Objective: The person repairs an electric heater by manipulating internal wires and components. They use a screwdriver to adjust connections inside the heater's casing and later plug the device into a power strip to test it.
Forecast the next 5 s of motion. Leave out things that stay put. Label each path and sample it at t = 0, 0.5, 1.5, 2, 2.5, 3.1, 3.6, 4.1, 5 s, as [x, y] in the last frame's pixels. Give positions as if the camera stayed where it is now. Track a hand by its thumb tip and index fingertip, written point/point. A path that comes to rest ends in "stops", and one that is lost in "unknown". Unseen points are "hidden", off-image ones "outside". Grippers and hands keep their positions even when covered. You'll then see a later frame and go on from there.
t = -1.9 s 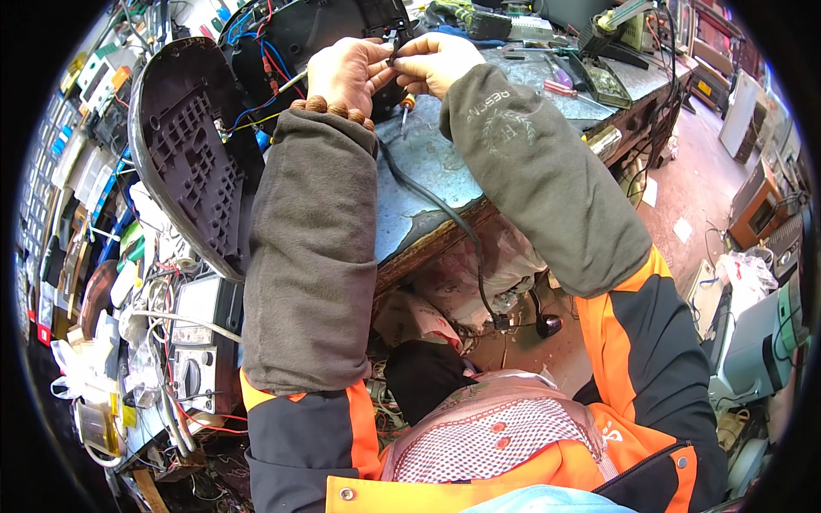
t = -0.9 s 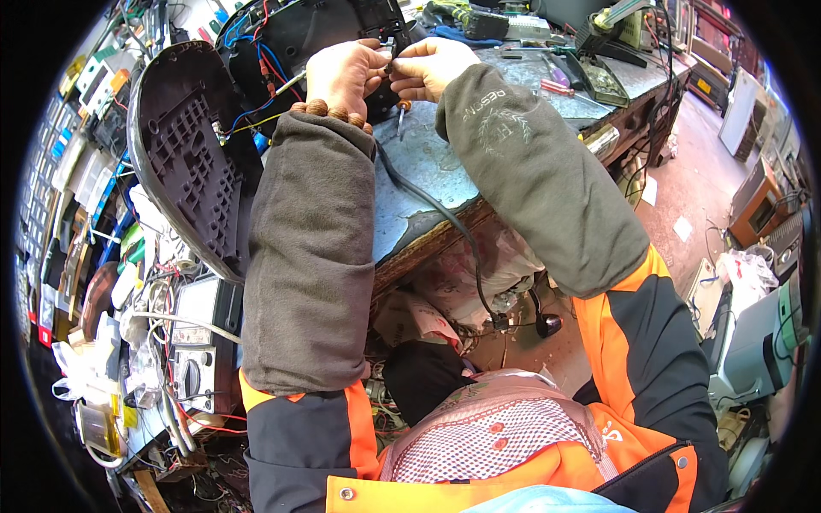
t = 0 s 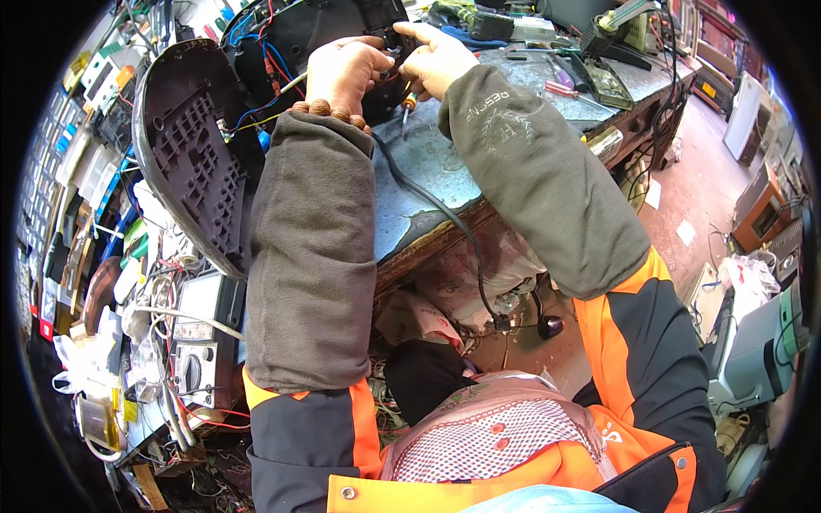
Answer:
small black wired component: [390, 59] [394, 57] [389, 73] [385, 78] [387, 79] [385, 80] [382, 78] [378, 83] [374, 82]
long screwdriver with yellow and black handle: hidden hidden hidden hidden hidden hidden [527, 116] [406, 4] hidden
left hand: [389, 59]/[382, 42] [387, 56]/[383, 42] [379, 68]/[391, 43] [381, 69]/[397, 43] [383, 72]/[397, 43] [384, 71]/[400, 43] [376, 72]/[390, 45] stops
right hand: [401, 69]/[398, 28] [400, 65]/[397, 29] [400, 47]/[398, 41] [398, 44]/[399, 37] [399, 42]/[402, 35] [411, 30]/[418, 24] [514, 108]/[523, 86] [397, 42]/[396, 31] [400, 27]/[398, 16]

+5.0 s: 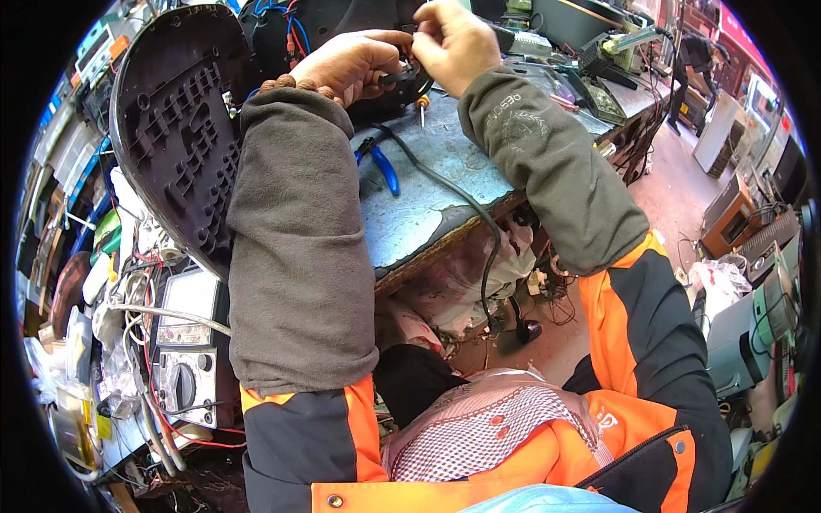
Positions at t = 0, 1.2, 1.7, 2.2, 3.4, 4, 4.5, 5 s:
small black wired component: [395, 76] [406, 63] [424, 40] [418, 40] [408, 39] [409, 35] [395, 34] [390, 35]
left hand: [403, 64]/[417, 44] [399, 58]/[414, 43] [425, 49]/[421, 47] [411, 40]/[408, 49] [404, 42]/[395, 53] [404, 41]/[388, 41] [397, 39]/[384, 35] [392, 41]/[377, 22]
right hand: [431, 26]/[432, 15] [403, 85]/[414, 48] [418, 59]/[423, 21] [418, 52]/[412, 19] [420, 50]/[409, 19] [420, 45]/[433, 23] [406, 52]/[409, 43] [403, 51]/[402, 45]

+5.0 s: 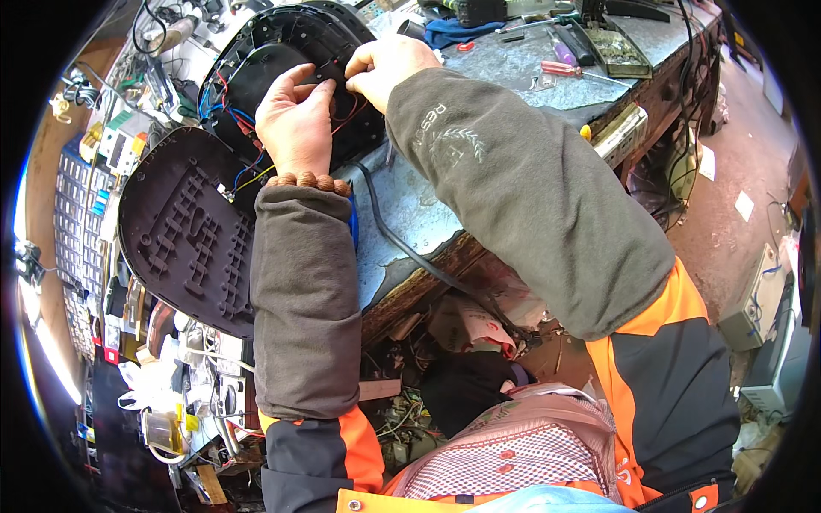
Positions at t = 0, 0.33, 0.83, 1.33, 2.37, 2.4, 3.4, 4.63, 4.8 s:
left hand: [332, 80]/[313, 67] [332, 80]/[316, 67] [330, 80]/[322, 74] [316, 75]/[318, 77] [338, 75]/[339, 81] [337, 75]/[340, 80] [344, 72]/[342, 88] [334, 76]/[338, 93] [321, 82]/[328, 97]
right hand: [350, 83]/[351, 74] [352, 84]/[351, 72] [351, 81]/[349, 72] [336, 70]/[332, 57] [346, 82]/[337, 54] [345, 81]/[336, 53] [360, 80]/[363, 65] [332, 93]/[356, 80] [336, 88]/[352, 82]

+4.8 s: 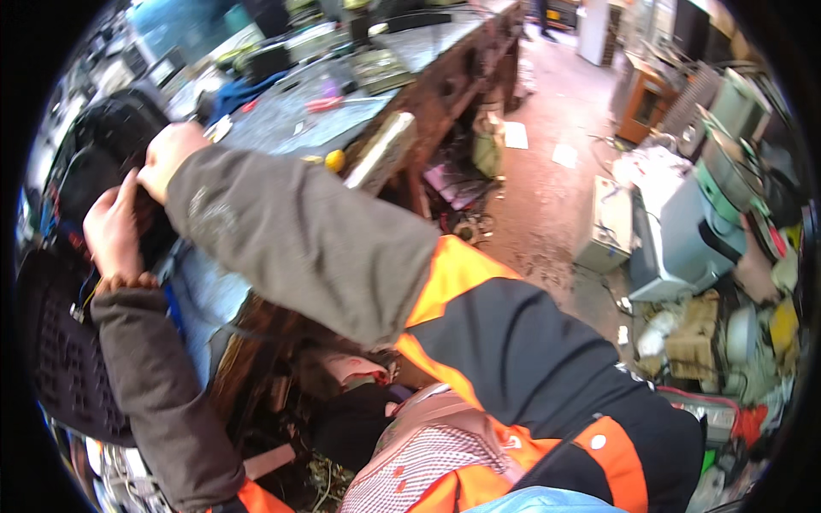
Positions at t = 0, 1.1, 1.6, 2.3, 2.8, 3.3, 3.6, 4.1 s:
left hand: [136, 171]/[144, 185] [131, 165]/[138, 173] [132, 163]/[139, 171] [147, 159]/[148, 169] [155, 155]/[151, 170] [145, 156]/[147, 172] stops
right hand: [148, 175]/[161, 165] [142, 167]/[149, 154] [145, 171]/[150, 155] [150, 164]/[152, 158] [167, 160]/[167, 152] [158, 169]/[163, 157] stops

